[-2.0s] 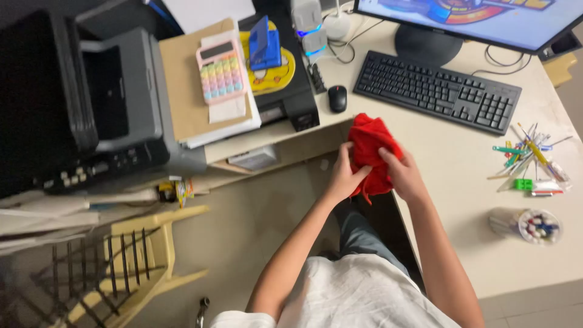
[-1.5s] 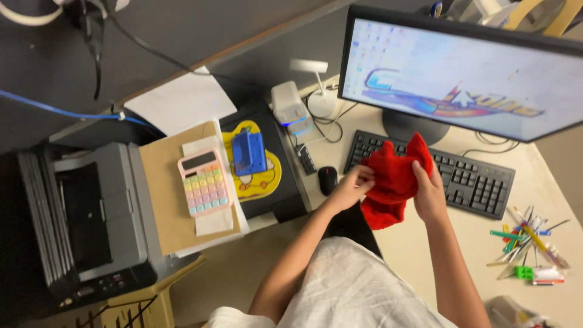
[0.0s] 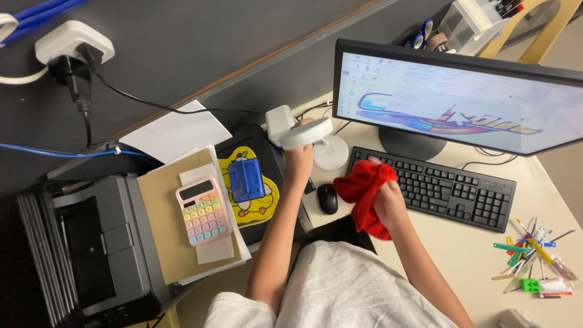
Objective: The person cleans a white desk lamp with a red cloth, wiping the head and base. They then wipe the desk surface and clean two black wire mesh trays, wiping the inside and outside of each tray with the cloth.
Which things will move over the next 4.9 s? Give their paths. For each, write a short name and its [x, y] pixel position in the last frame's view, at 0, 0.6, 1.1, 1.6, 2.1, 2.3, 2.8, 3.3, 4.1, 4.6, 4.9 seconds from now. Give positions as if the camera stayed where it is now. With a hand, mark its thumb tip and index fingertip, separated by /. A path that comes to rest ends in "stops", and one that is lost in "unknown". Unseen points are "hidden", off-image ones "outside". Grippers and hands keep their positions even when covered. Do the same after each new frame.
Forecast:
red cloth: [364, 190] [385, 224] [359, 215] [386, 230] [354, 197] [359, 198] [365, 173] [352, 180] [357, 188] [341, 197] [353, 204]
white desk lamp: [314, 139] [335, 196] [370, 209] [336, 173] [327, 159] [346, 194] [338, 200] [378, 223] [412, 196] [435, 157] [438, 165]
left hand: [310, 132]/[313, 123] [335, 182]/[339, 167] [334, 198]/[334, 180] [329, 190]/[333, 173] [325, 180]/[328, 165] [328, 183]/[329, 169] [322, 180]/[330, 167] [321, 176]/[335, 170] [312, 175]/[336, 164] [314, 164]/[331, 160] [345, 172]/[327, 162]
right hand: [378, 178]/[372, 161] [337, 190]/[337, 176] [350, 182]/[353, 174] [345, 181]/[346, 176] [337, 217]/[343, 214] [352, 198]/[350, 186] [358, 198]/[362, 184] [348, 176]/[353, 169] [338, 186]/[345, 179] [323, 220]/[325, 212] [311, 196]/[313, 182]

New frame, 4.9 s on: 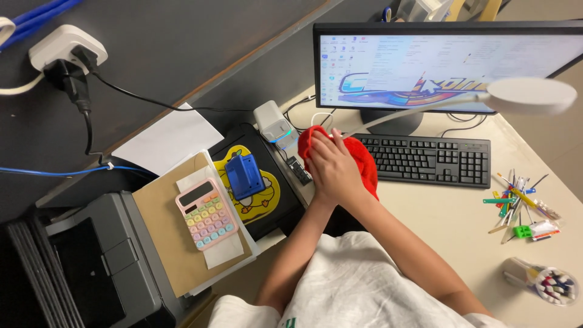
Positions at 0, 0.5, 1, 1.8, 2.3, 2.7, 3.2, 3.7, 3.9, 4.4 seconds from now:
red cloth: [351, 159] [333, 161] [375, 153] [395, 128] [402, 136] [370, 166] [417, 137] [370, 157] [390, 148] [383, 151]
white desk lamp: [419, 109] [403, 94] [398, 87] [407, 101] [443, 102] [361, 116] [356, 126] [345, 152] [358, 151] [358, 117]
left hand: [338, 137]/[319, 129] [319, 149]/[330, 140] [316, 154]/[324, 150] [327, 155]/[340, 153] [350, 169]/[353, 176] [359, 142]/[369, 124] [355, 141]/[362, 134] [369, 172]/[370, 147] [370, 174]/[374, 149] [351, 139]/[361, 136]
right hand: [310, 161]/[310, 147] [336, 176]/[329, 163] [395, 132]/[377, 117] [413, 97]/[411, 95] [433, 115]/[412, 124] [386, 137]/[377, 150] [415, 149]/[407, 119] [365, 110]/[375, 103] [420, 98]/[413, 116] [406, 143]/[385, 136]

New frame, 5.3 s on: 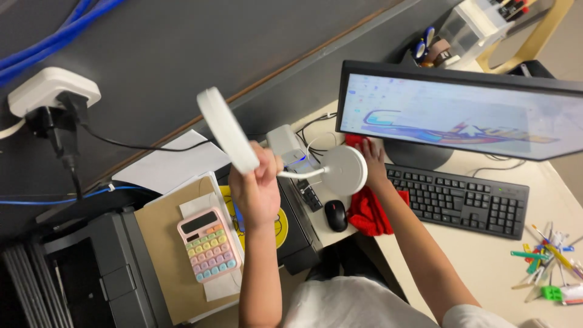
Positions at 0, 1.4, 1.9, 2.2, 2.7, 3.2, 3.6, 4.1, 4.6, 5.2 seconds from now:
red cloth: [369, 205] [346, 166] stops
white desk lamp: [278, 164] [288, 102] [305, 102] [311, 102] [316, 113] [305, 104] [302, 95] [305, 122] [309, 113] [304, 106]
left hand: [244, 160]/[264, 161] [264, 121]/[281, 108] [289, 91]/[287, 113] [299, 90]/[297, 107] [307, 102]/[303, 114] [304, 81]/[302, 102] [290, 68]/[295, 91] [306, 113]/[293, 103] [309, 112]/[304, 110] [305, 103]/[300, 101]
right hand: [354, 162]/[357, 141] [329, 150]/[327, 140] [327, 155]/[327, 153] [317, 151]/[329, 154] [326, 142]/[334, 139] [315, 138]/[326, 134] [311, 141]/[324, 137] [311, 142]/[325, 139] [308, 140]/[322, 120] [308, 141]/[322, 116]

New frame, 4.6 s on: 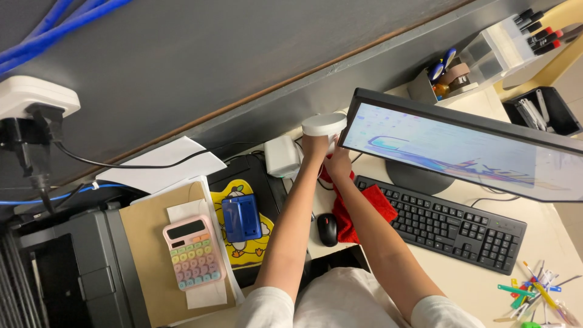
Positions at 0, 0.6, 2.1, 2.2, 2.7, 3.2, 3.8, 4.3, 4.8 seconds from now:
red cloth: [357, 208] [357, 208] [348, 268] [346, 276] [328, 277] [356, 240] [318, 194] [315, 208] [315, 217]
white speaker with LED lights: [282, 158] [282, 158] [282, 158] [282, 158] [282, 158] [292, 164] [295, 167] [288, 178] [296, 174]
left hand: [324, 126]/[320, 122] [322, 117]/[317, 113] [335, 251]/[335, 240] [334, 264]/[332, 252] [307, 252]/[306, 246] [298, 188]/[272, 162] [301, 186]/[286, 164] [293, 210]/[272, 176] [270, 187]/[270, 172]
right hand: [319, 155]/[337, 136] [319, 156]/[337, 132] [346, 268]/[346, 244] [356, 276]/[350, 254] [338, 261]/[327, 239] [380, 221]/[355, 208] [303, 177]/[297, 167] [298, 167]/[285, 171] [309, 169]/[290, 168]

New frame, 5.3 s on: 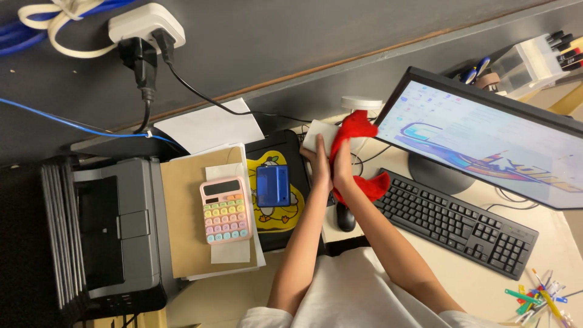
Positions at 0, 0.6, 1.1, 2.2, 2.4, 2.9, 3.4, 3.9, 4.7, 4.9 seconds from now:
red cloth: [353, 155] [335, 165] [335, 169] [347, 166] [348, 166] [336, 163] [337, 161] [342, 173] stops
white speaker with LED lights: [322, 141] [316, 152] [316, 158] [314, 140] [309, 130] [306, 129] [301, 125] [316, 133] stops
left hand: [318, 137]/[307, 139] [308, 152]/[312, 150] [311, 154]/[316, 149] [296, 133]/[312, 129] [286, 125]/[310, 118] [283, 125]/[306, 120] [277, 122]/[301, 116] [303, 127]/[311, 129] [310, 133]/[317, 136] [311, 145]/[316, 143]
right hand: [344, 137]/[334, 134] [319, 138]/[328, 124] [314, 148]/[322, 128] [339, 134]/[337, 127] [310, 149]/[313, 128] [317, 135]/[321, 123] [340, 130]/[330, 134] [334, 147]/[325, 146] [325, 145]/[337, 135] [326, 148]/[337, 137]

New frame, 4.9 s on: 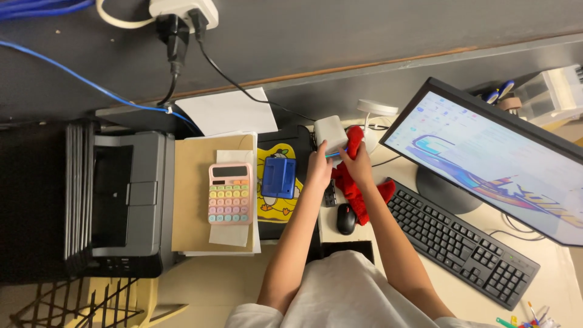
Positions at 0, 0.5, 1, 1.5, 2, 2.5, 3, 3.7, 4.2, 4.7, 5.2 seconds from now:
red cloth: [353, 178] [352, 172] [401, 208] [381, 275] [412, 306] [430, 308] [418, 300] outside [438, 323] stops
white speaker with LED lights: [332, 138] [345, 137] stops
left hand: [327, 145]/[331, 145] [354, 210]/[343, 170] [346, 222]/[349, 206] [371, 297]/[388, 277] [394, 295]/[397, 278] [390, 305]/[395, 296] outside/[428, 310] outside [515, 327]/[515, 320] [557, 291]/[557, 284] outside
right hand: [340, 150]/[354, 142] [348, 167]/[356, 147] [401, 241]/[433, 222] [355, 323]/[390, 293] outside outside outside outside outside [577, 257]/outside outside

